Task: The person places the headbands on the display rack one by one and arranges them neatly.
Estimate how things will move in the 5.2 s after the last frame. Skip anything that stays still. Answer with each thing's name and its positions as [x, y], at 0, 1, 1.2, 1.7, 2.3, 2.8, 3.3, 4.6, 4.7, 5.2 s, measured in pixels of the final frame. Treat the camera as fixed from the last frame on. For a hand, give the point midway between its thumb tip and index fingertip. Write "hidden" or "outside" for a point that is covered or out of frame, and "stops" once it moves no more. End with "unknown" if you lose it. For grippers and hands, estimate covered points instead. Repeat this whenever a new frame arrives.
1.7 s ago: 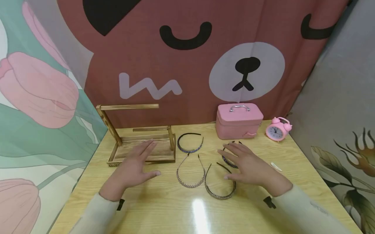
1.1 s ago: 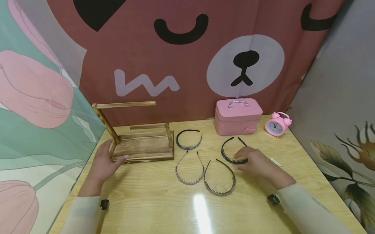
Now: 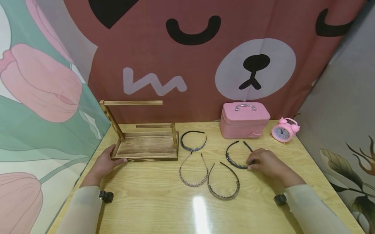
navy beaded headband: [236, 165] [234, 163] [233, 159] [232, 122] [208, 118] [188, 105] [171, 96] [142, 88] stops
right hand: [249, 167] [249, 163] [247, 160] [243, 135] [217, 125] [194, 113] [174, 101] [146, 94] stops

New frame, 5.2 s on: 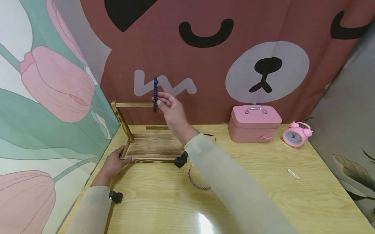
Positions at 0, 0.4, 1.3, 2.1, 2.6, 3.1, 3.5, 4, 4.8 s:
navy beaded headband: [155, 92] [151, 98] [140, 109] [140, 110] [135, 111] [129, 111] [125, 111] [122, 111] [116, 110]
right hand: [157, 97] [152, 102] [142, 110] [142, 111] [137, 112] [131, 112] [128, 111] [124, 112] [140, 126]

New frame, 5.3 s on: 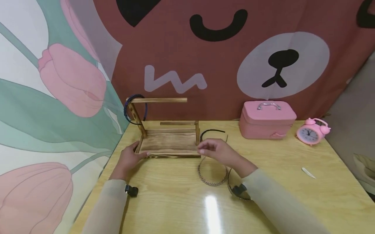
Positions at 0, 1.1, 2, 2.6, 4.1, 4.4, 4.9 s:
black headband with silver rhinestones: [233, 192] [241, 200] [242, 174] [248, 129] [171, 71] [158, 75] [150, 85]
right hand: [200, 151] [254, 199] [256, 179] [253, 137] [173, 82] [160, 84] [153, 93]

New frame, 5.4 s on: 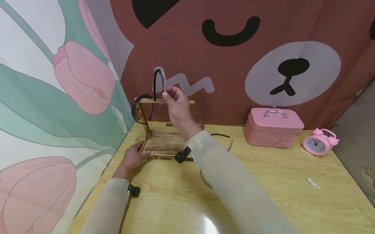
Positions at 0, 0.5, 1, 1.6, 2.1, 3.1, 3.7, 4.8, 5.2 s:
black headband with silver rhinestones: [163, 79] [160, 81] [157, 97] [149, 104] [146, 105] stops
thin pink beaded headband: [206, 183] [206, 183] [206, 183] [206, 183] [206, 183] [206, 183] [219, 185] [218, 154] [201, 130]
right hand: [165, 90] [161, 92] [156, 105] [150, 109] [147, 108] [218, 173] [224, 187] [219, 160] [203, 135]

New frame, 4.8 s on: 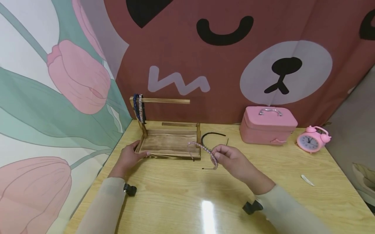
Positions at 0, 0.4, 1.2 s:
thin pink beaded headband: [206, 150] [191, 123] [162, 80]
right hand: [215, 158] [198, 134] [167, 91]

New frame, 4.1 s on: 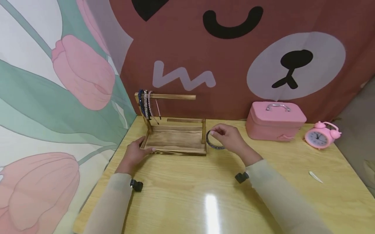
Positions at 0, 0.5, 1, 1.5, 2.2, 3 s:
black headband with blue rhinestones: [215, 146] [214, 146] [213, 145] [236, 118] [218, 87] [167, 80]
right hand: [211, 133] [216, 142] [218, 147] [238, 121] [220, 90] [170, 81]

